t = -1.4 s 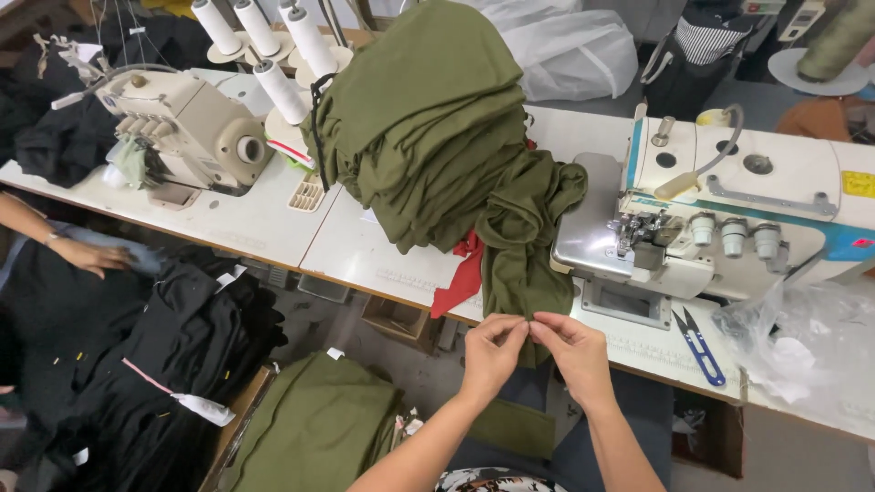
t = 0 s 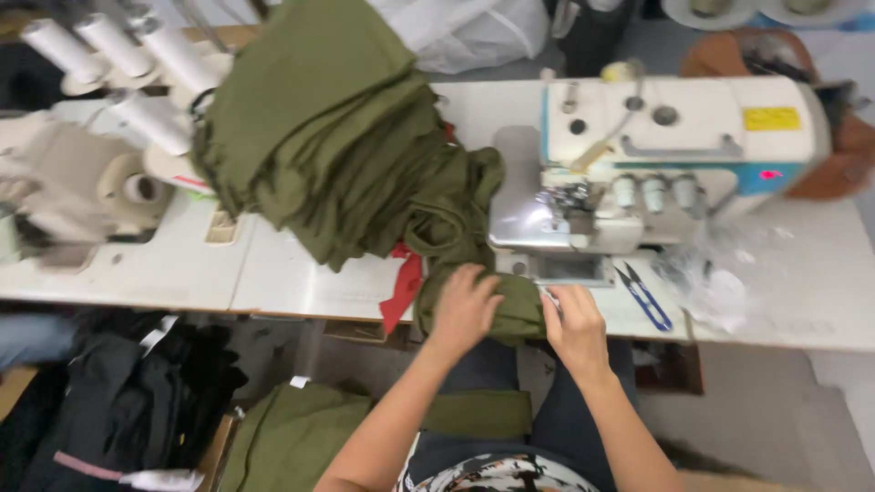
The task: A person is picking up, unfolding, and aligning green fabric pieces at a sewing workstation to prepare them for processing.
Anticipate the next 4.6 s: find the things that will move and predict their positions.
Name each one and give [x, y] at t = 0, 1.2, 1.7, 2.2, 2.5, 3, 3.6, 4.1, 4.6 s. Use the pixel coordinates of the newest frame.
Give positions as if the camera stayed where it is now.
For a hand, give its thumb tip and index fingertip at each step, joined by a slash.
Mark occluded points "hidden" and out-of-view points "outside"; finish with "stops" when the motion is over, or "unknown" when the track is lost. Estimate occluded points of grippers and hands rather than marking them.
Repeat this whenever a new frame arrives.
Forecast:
olive green garment: [462, 253] [460, 258] [460, 258] [461, 272] [460, 265] [462, 262] [459, 266] [453, 234] [464, 228]
olive green fabric band: [479, 413] [498, 399] [475, 402] [494, 407] [504, 401] [522, 401] [499, 400] [478, 378] [490, 370]
left hand: [501, 295]/[496, 280] [453, 399]/[445, 392] [486, 379]/[481, 384] [528, 385]/[527, 380] [555, 338]/[550, 315] [552, 328]/[577, 340] [515, 369]/[517, 367] [484, 287]/[481, 285] [480, 284]/[477, 274]
right hand: [546, 296]/[548, 292] [541, 378]/[542, 376] [490, 383]/[484, 376] [540, 332]/[535, 327] [549, 329]/[544, 318] [570, 355]/[556, 351] [535, 354]/[524, 361] [494, 283]/[490, 282] [488, 281]/[489, 278]

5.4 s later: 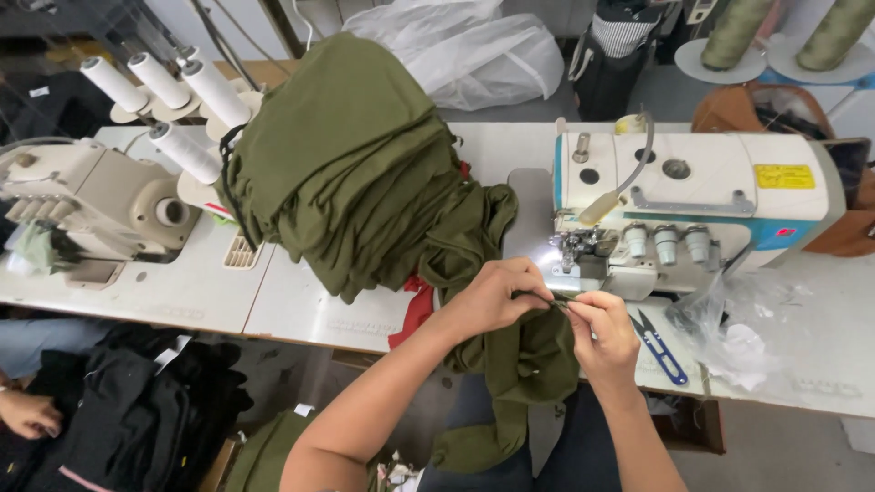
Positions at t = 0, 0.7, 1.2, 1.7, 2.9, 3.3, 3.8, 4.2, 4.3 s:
olive green garment: [472, 260] [475, 253] [475, 252] [471, 257] [470, 261] [475, 250] [474, 254] [472, 283] [469, 282]
olive green fabric band: [510, 403] [519, 372] [517, 369] [516, 379] [515, 386] [517, 371] [515, 376] [506, 417] [507, 419]
left hand: [547, 304]/[550, 303] [555, 287]/[563, 291] [558, 286]/[561, 284] [562, 291]/[558, 291] [557, 299]/[558, 291] [559, 290]/[560, 283] [561, 302]/[559, 300] [542, 329]/[546, 323] [533, 334]/[539, 327]
right hand: [567, 303]/[569, 305] [584, 297]/[583, 295] [583, 295]/[584, 294] [583, 299]/[586, 302] [585, 307]/[578, 302] [584, 298]/[580, 295] [583, 305]/[585, 309] [560, 330]/[557, 325] [551, 335]/[547, 335]

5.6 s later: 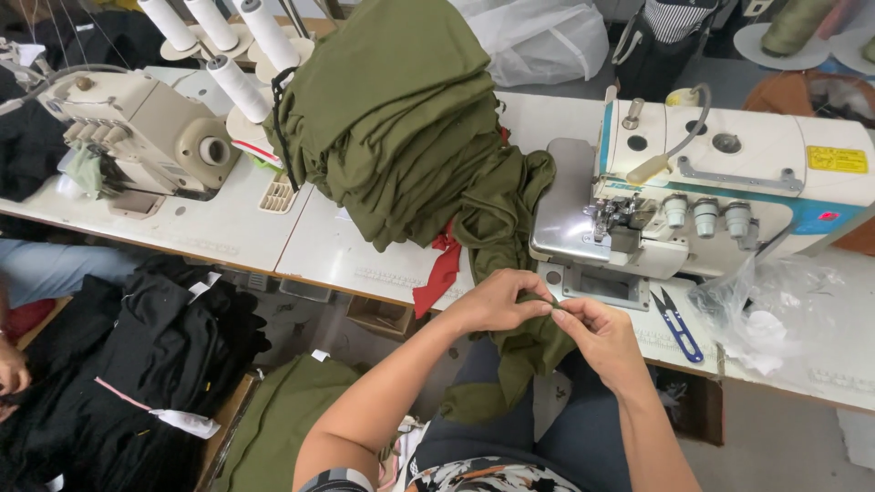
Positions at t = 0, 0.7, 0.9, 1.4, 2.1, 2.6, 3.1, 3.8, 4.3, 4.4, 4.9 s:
olive green garment: [499, 239] [505, 264] [530, 267] [538, 261] [515, 248] [515, 241] [515, 236] [532, 253] [526, 258] [522, 246] [513, 253]
olive green fabric band: [517, 366] [514, 305] [563, 302] [565, 289] [562, 308] [561, 307] [566, 302] [566, 288] [556, 310] [562, 296] [563, 304]
left hand: [550, 305]/[552, 305] [559, 216]/[563, 211] [593, 232]/[594, 218] [596, 212]/[592, 196] [587, 254]/[603, 249] [582, 254]/[600, 251] [588, 242]/[596, 243] [527, 288]/[511, 266] [498, 247]/[503, 209] [541, 264]/[534, 251] [545, 292]/[553, 300]
right hand: [553, 313]/[551, 310] [573, 249]/[569, 252] [607, 260]/[609, 264] [603, 242]/[615, 238] [599, 261]/[618, 241] [597, 263]/[616, 247] [601, 254]/[613, 251] [545, 304]/[543, 301] [561, 333]/[563, 344] [579, 318]/[580, 308] [581, 293]/[578, 281]

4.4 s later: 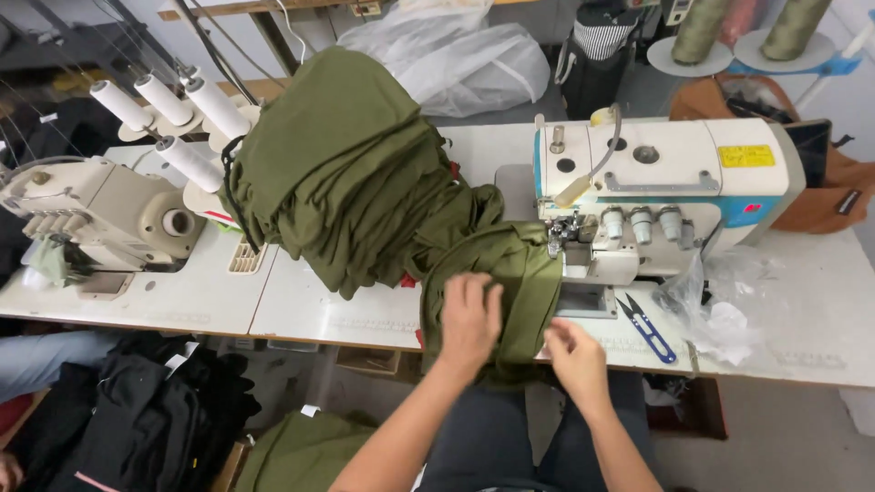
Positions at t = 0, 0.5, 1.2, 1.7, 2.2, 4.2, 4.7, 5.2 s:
olive green garment: [479, 273] [477, 279] [467, 276] [459, 270] [492, 286] [477, 273] [467, 280] [488, 282]
olive green fabric band: [530, 314] [533, 323] [538, 321] [537, 316] [554, 311] hidden hidden [544, 356]
left hand: [499, 288]/[490, 277] [515, 312]/[524, 320] [531, 278]/[537, 267] [525, 259]/[530, 246] [513, 432]/[519, 403] [515, 345]/[516, 328] [496, 346]/[508, 333] [487, 339]/[506, 330]
right hand: [549, 334]/[550, 324] [546, 310]/[541, 299] [551, 322]/[552, 318] [551, 301]/[561, 294] [543, 309]/[549, 310] unknown

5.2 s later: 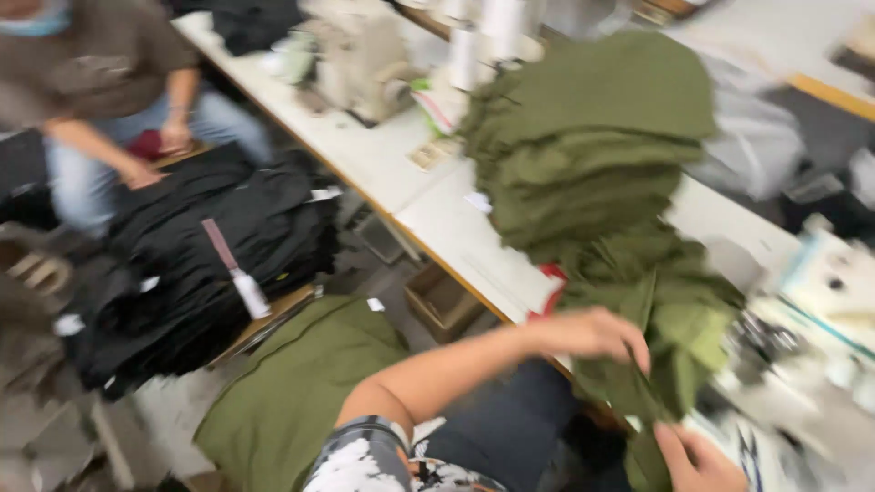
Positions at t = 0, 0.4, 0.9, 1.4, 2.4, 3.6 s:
olive green fabric band: [656, 403] [686, 390] [691, 401] [696, 390] [700, 388] [690, 381]
left hand: [622, 352]/[645, 357] [626, 359]/[642, 362] [660, 408]/[655, 410] [653, 408]/[651, 406] [650, 395]/[654, 400] [654, 420]/[657, 402]
right hand: [667, 435]/[664, 438] [670, 421]/[658, 420] [674, 435]/[667, 423] [660, 426]/[655, 410] [661, 418]/[657, 409] [650, 409]/[648, 408]

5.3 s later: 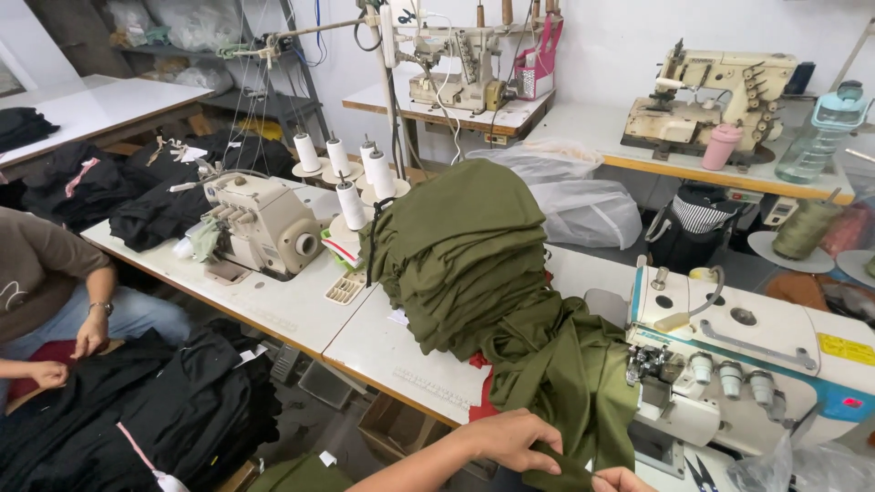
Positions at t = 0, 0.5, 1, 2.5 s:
olive green garment: [563, 383] [569, 389] [583, 387] [555, 373]
olive green fabric band: [611, 430] [611, 446] [609, 428] [612, 405]
left hand: [557, 470]/[556, 465] [542, 451]/[544, 454] [531, 351]/[548, 351] [477, 390]/[509, 389]

